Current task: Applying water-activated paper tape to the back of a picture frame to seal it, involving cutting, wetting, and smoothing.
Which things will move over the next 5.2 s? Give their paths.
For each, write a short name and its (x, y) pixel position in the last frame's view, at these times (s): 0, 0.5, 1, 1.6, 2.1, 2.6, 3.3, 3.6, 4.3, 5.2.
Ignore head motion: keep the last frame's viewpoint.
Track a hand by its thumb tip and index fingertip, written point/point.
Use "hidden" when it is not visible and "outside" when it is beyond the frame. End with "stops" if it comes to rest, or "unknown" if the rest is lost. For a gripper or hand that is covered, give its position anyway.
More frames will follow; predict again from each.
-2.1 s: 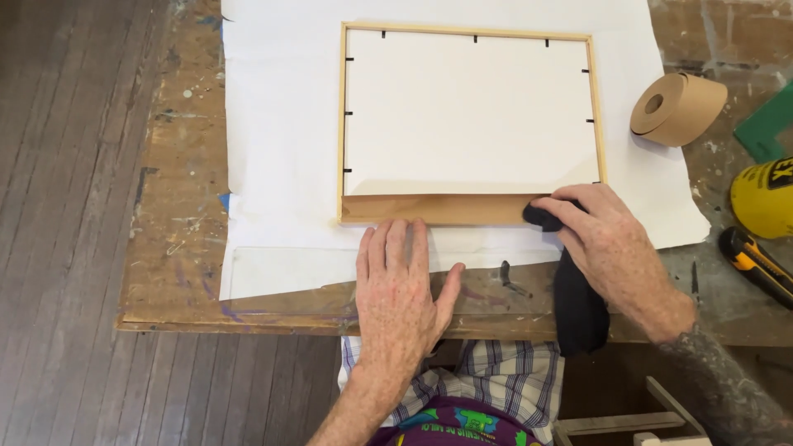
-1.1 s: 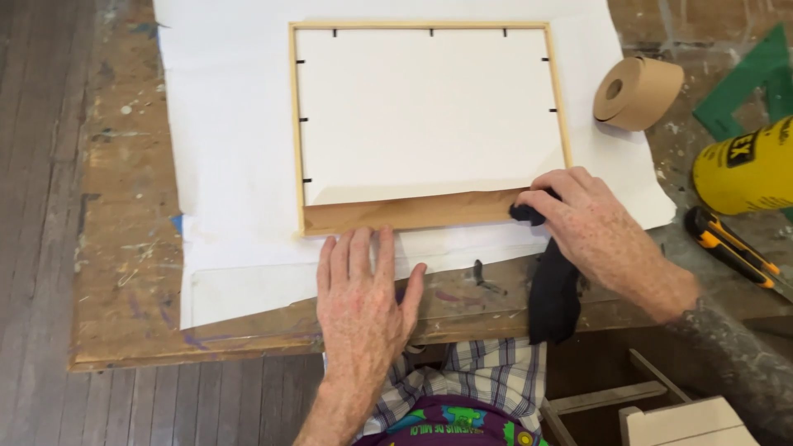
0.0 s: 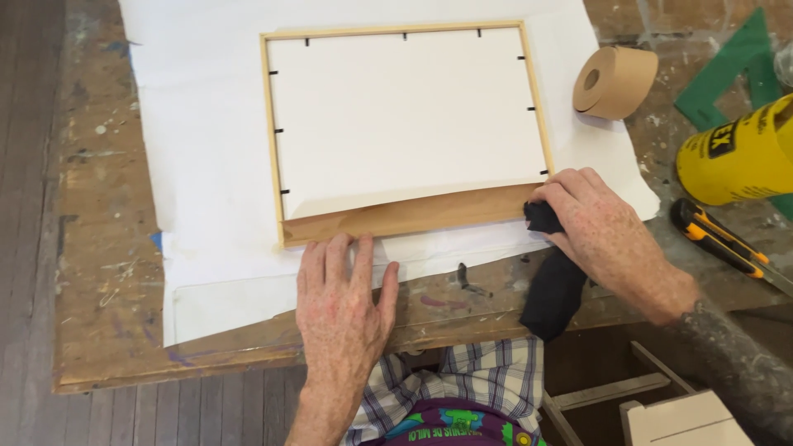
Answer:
black cloth: (555, 273) (534, 286) (472, 310) (351, 248) (314, 251) (373, 296) (376, 297) (379, 294) (417, 276) (399, 285)
left hand: (397, 264)/(366, 237) (394, 265)/(365, 236) (386, 271)/(366, 239) (298, 273)/(282, 247) (288, 277)/(284, 269) (301, 278)/(279, 256) (295, 284)/(284, 276) (303, 283)/(280, 250) (311, 280)/(284, 247) (320, 283)/(295, 250)
right hand: (547, 235)/(539, 200) (491, 243)/(484, 206) (437, 248)/(408, 214) (372, 247)/(335, 223) (323, 259)/(292, 229) (313, 235)/(286, 230) (317, 255)/(297, 231) (328, 240)/(296, 230) (397, 237)/(366, 225) (371, 227)/(343, 233)

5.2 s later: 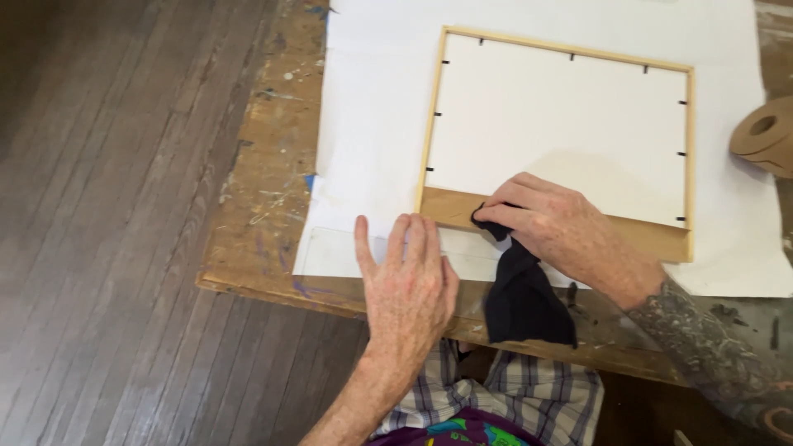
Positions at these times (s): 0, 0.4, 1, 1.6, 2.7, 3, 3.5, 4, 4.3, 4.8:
black cloth: (518, 282) (500, 277) (492, 284) (621, 285) (660, 298) (556, 274) (530, 261) (516, 253) (513, 256) (512, 290)
left hand: (442, 260)/(428, 223) (441, 258)/(427, 221) (432, 254)/(422, 217) (441, 249)/(428, 219) (443, 244)/(426, 220) (436, 246)/(425, 216) (435, 249)/(424, 220) (437, 251)/(425, 217) (435, 251)/(424, 220) (438, 253)/(423, 241)
right hand: (504, 222)/(477, 220) (451, 199)/(428, 199) (472, 221)/(453, 211) (690, 270)/(667, 242) (610, 258)/(591, 235) (480, 222)/(464, 214) (454, 214)/(458, 218) (439, 209)/(441, 213) (447, 200)/(435, 199) (437, 228)/(426, 216)

